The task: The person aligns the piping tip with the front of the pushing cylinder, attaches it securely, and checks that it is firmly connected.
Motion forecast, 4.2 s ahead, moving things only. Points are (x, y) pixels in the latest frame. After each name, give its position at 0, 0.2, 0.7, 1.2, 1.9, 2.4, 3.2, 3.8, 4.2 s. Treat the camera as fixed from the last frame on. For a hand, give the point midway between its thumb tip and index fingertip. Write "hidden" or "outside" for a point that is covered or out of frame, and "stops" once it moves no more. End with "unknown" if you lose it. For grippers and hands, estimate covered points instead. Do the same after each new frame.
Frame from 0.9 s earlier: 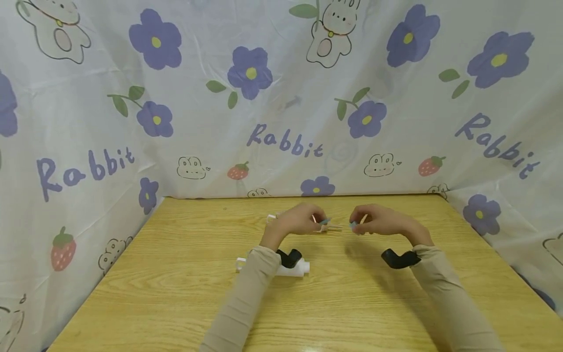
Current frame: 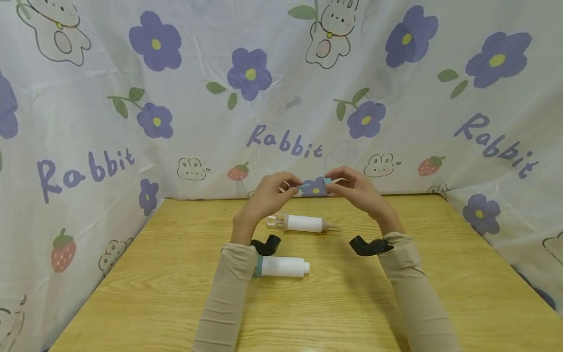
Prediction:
small blue piping tip: (304, 183) (304, 182) (309, 183) (312, 183) (318, 183) (318, 182) hidden hidden hidden
left hand: (293, 188) (293, 183) (300, 184) (304, 186) (310, 183) (305, 187) (278, 229) (265, 256) (264, 267)

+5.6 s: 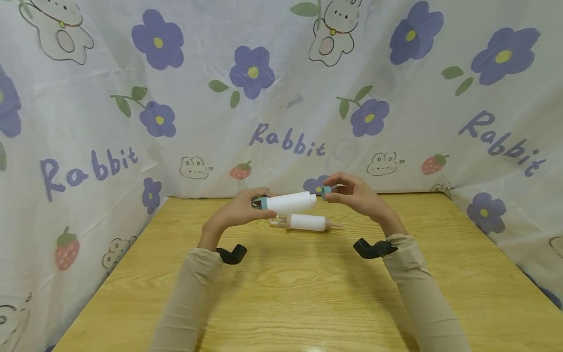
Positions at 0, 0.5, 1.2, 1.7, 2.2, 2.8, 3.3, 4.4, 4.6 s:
small blue piping tip: hidden hidden (343, 186) (345, 189) (355, 194) (350, 192) (345, 191) (352, 195) hidden
blue screw-on nozzle ring: (326, 192) (329, 193) (331, 186) (335, 188) (346, 192) (344, 197) (335, 191) (341, 195) (339, 203)
white piping cylinder with blue plunger: (286, 202) (291, 193) (297, 186) (300, 189) (314, 191) (312, 195) (303, 192) (311, 196) (309, 201)
left hand: (269, 207) (272, 194) (277, 188) (279, 189) (293, 193) (291, 194) (284, 193) (291, 197) (291, 201)
right hand: (316, 191) (319, 193) (321, 186) (324, 188) (330, 185) (331, 192) (324, 191) (330, 197) (329, 204)

